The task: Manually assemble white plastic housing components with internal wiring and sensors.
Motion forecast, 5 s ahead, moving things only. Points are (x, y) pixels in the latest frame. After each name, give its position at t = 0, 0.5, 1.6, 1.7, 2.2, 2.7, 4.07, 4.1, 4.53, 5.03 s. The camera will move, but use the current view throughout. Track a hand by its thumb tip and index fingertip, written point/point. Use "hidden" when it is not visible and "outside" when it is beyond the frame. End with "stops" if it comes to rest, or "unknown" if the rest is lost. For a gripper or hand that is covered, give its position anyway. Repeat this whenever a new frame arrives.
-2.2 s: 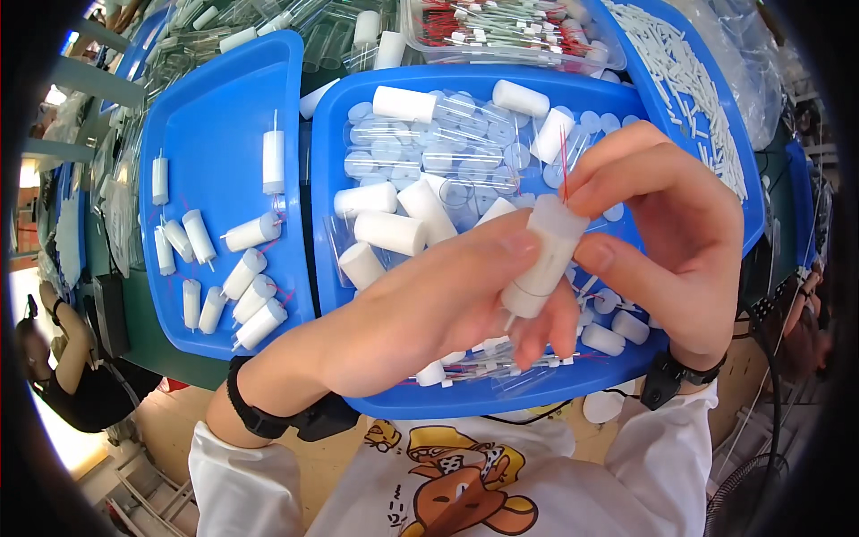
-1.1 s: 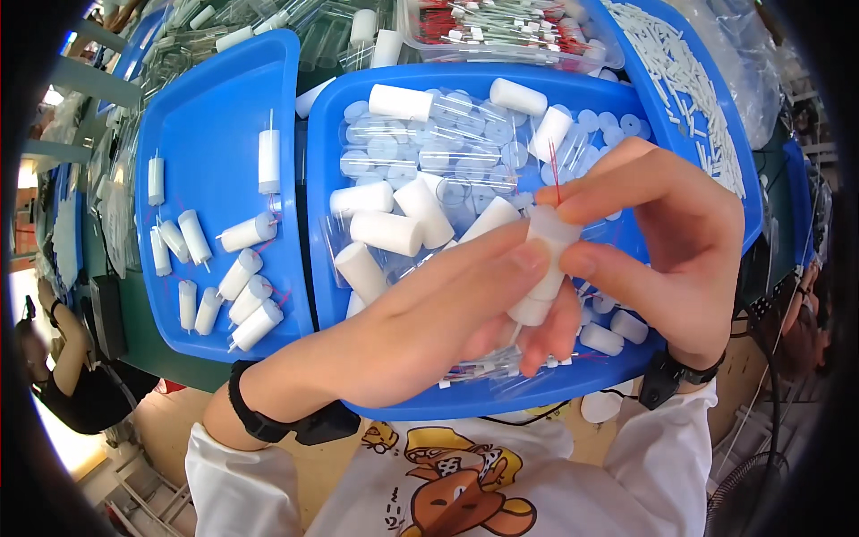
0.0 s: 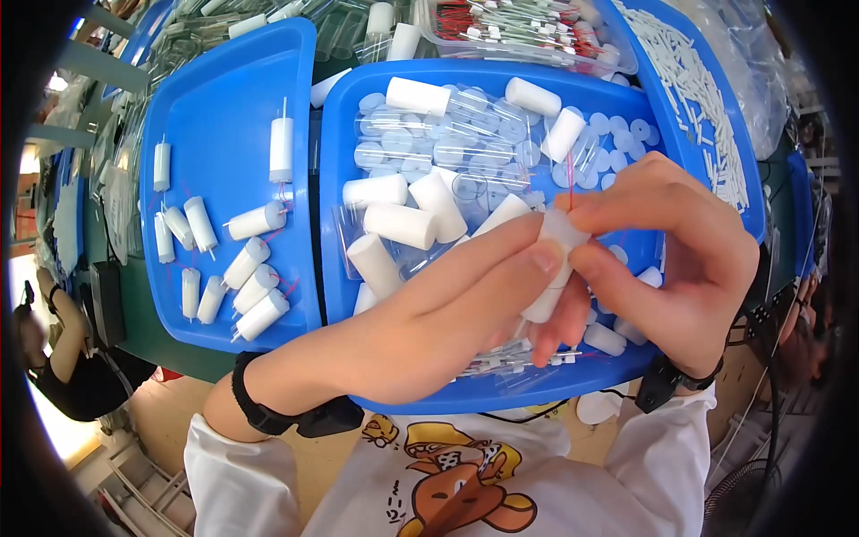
white cylinder assembly with red wire: (554, 264) (538, 278) (522, 296) (520, 294) (524, 284) (532, 222) (283, 291) stops
left hand: (555, 241)/(589, 255) (549, 271)/(570, 248) (554, 242)/(550, 285) (548, 236)/(544, 281) (539, 210)/(586, 255) (531, 247)/(556, 160) (522, 394)/(561, 378) (522, 395)/(560, 381) (532, 380)/(585, 369) (535, 389)/(581, 363)
right hand: (598, 260)/(591, 218) (584, 271)/(572, 241) (634, 188)/(604, 138) (631, 189)/(607, 142) (615, 213)/(593, 185) (609, 208)/(599, 179) (327, 412)/(301, 335) (336, 449)/(299, 371) outside unknown

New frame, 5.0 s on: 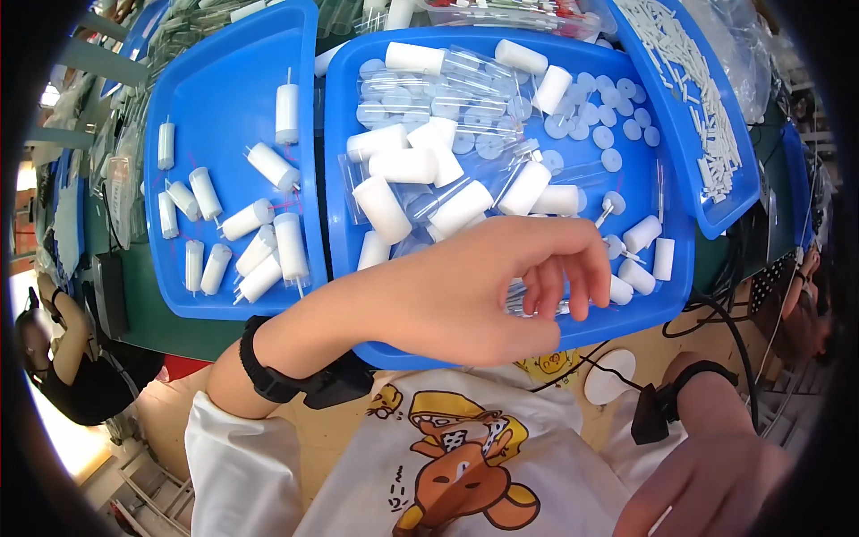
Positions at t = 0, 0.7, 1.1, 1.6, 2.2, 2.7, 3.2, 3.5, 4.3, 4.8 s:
red-wired stem with translucent cap: (612, 204) (611, 206) (637, 173) (588, 209) (577, 229) (569, 256) (574, 230) (572, 231) (575, 237) (596, 220)
left hand: (547, 328)/(591, 299) (546, 334)/(563, 321) (562, 290)/(566, 289) (537, 369)/(525, 372) (557, 359)/(566, 347) (543, 369)/(541, 367) (565, 295)/(559, 313) (563, 292)/(561, 315) (562, 299)/(561, 320) (542, 299)/(559, 320)

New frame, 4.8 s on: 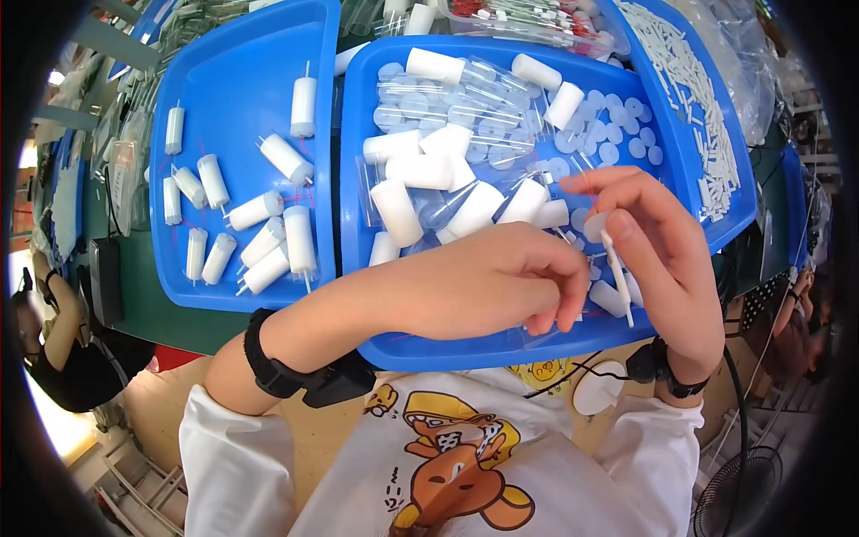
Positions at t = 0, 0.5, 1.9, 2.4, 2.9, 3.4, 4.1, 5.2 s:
red-wired stem with translucent cap: (601, 232) (570, 238) (626, 140) (605, 175) (580, 182) (577, 172) (596, 167) (595, 204)
slit white foam cylinder: hidden hidden (576, 185) (569, 194) (582, 221) (564, 209) (569, 191) hidden
left hand: (547, 305)/(561, 325) (542, 311)/(545, 330) (574, 199)/(570, 128) (567, 198)/(555, 147) (569, 212)/(566, 170) (562, 219)/(559, 142) (579, 200)/(574, 164) (538, 169)/(553, 138)
right hand: (611, 225)/(598, 223) (577, 210)/(560, 231) (666, 135)/(604, 114) (616, 203)/(582, 151) (587, 200)/(572, 157) (586, 187)/(582, 144) (616, 187)/(589, 137) (601, 214)/(601, 188)

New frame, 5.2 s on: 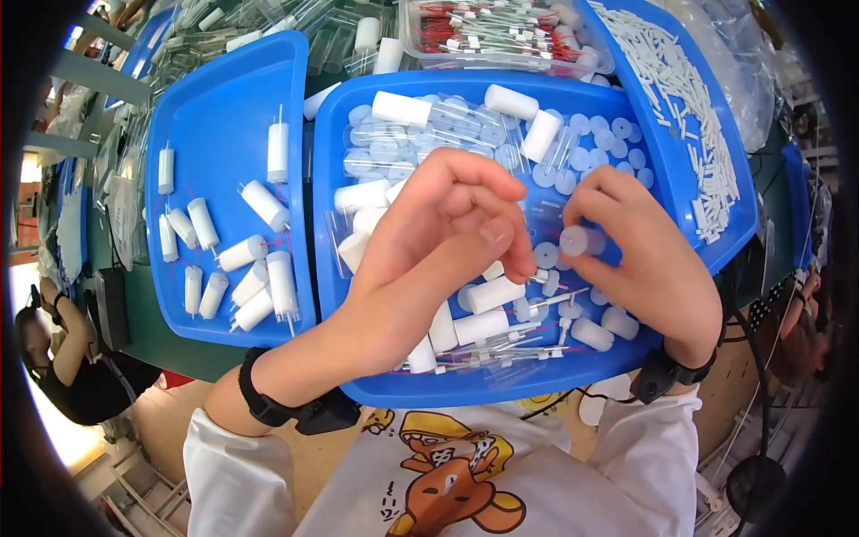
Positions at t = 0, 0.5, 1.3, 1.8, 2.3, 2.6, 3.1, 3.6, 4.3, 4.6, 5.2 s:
red-wired stem with translucent cap: (574, 240) (612, 252) (663, 249) (632, 251) (560, 202) (538, 215) (521, 225) (505, 238) (510, 259) (512, 250) (472, 249)
slit white foam cylinder: hidden (577, 270) (604, 248) (581, 275) (544, 246) (527, 257) (514, 268) (499, 280) (498, 292) (500, 288) (493, 281)
clear plastic tube: (541, 222) (535, 219) (508, 264) (514, 299) (541, 253) (526, 262) (515, 273) (498, 285) (497, 296) (499, 293) (494, 285)
left hand: (495, 225)/(516, 187) (529, 253)/(530, 181) (540, 310)/(541, 235) (543, 334)/(541, 278) (539, 268)/(556, 221) (510, 216)/(563, 246) (514, 234)/(553, 237) (502, 250)/(535, 232) (499, 239)/(547, 238) (504, 238)/(550, 236) (508, 244)/(520, 247)
right hand: (581, 250)/(581, 223) (584, 312)/(584, 236) (588, 294)/(606, 232) (571, 338)/(562, 254) (590, 225)/(581, 176) (560, 246)/(552, 192) (548, 253)/(540, 215) (544, 258)/(541, 242) (558, 262)/(539, 253) (558, 258)/(540, 238) (566, 230)/(548, 197)

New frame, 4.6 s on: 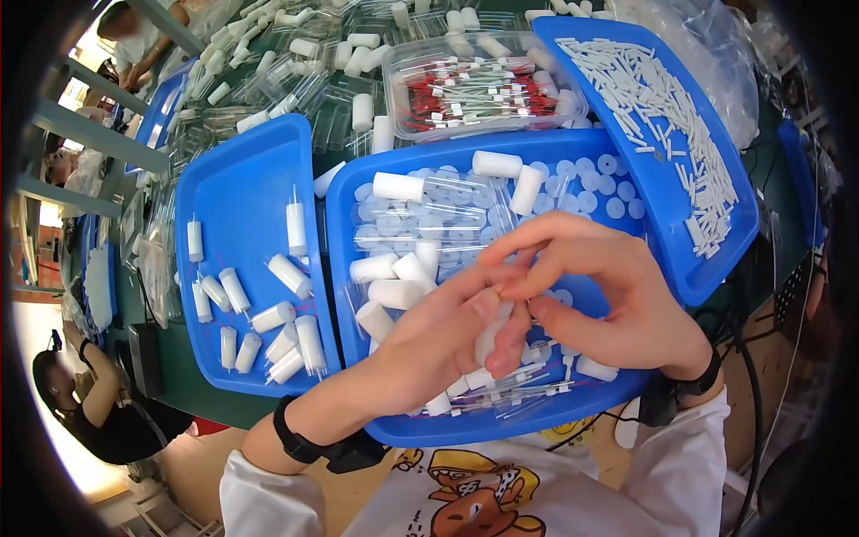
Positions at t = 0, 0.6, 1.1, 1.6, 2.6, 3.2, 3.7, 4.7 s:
red-wired stem with translucent cap: (499, 302) (462, 306) (472, 295) (456, 305) (481, 389) (470, 441) (474, 439) (463, 441)
slit white foam cylinder: (491, 336) (483, 331) (475, 326) (478, 359) (483, 454) (471, 454) stops
clear plastic tube: (490, 340) (482, 334) (475, 329) (478, 362) (483, 458) (471, 455) stops
left hand: (489, 293)/(537, 283) (491, 299)/(505, 299) (468, 260)/(501, 305) (487, 298)/(483, 299) (472, 434)/(538, 340) (476, 449)/(489, 454) (490, 442)/(497, 450) (460, 458)/(485, 454)
right hand: (542, 304)/(520, 290) (547, 278)/(527, 251) (549, 278)/(531, 254) (542, 286)/(529, 273) (557, 458)/(547, 368) (475, 478)/(478, 433) (467, 461)/(471, 424) (456, 485)/(458, 435)

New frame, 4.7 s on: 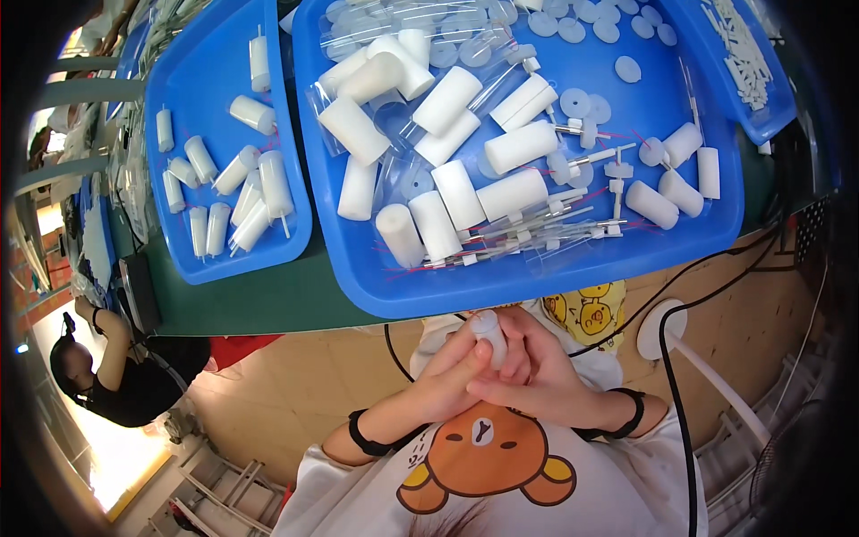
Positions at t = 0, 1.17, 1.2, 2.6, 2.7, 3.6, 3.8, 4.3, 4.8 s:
red-wired stem with translucent cap: (485, 322) hidden hidden (473, 328) (452, 375) hidden hidden hidden hidden
slit white foam cylinder: (494, 346) hidden hidden (472, 342) (446, 382) (152, 181) stops
clear plastic tube: (494, 349) hidden hidden (472, 343) (446, 382) (152, 181) stops
white foam cylinder: (511, 195) (511, 195) (511, 195) (511, 195) (511, 195) (511, 195) (518, 193) (475, 185) (534, 252)
red-wired stem with translucent cap: (560, 168) (560, 168) (560, 168) (560, 168) (560, 168) (560, 168) (564, 174) (613, 153) (628, 295)
left hand: (481, 345)/(513, 339) (485, 353)/(488, 350) (485, 354)/(488, 351) (481, 355)/(490, 353) (456, 403)/(482, 383) (486, 223)/(495, 182) (489, 219)/(494, 172) (468, 238)/(450, 157) (509, 294)/(519, 184)
right hand: (477, 384)/(477, 315) (465, 348)/(467, 313) (466, 349)/(467, 314) (446, 370)/(446, 316) (459, 404)/(448, 352) (592, 198)/(585, 157) (589, 203)/(590, 156) (614, 184)/(618, 121) (628, 350)/(600, 234)

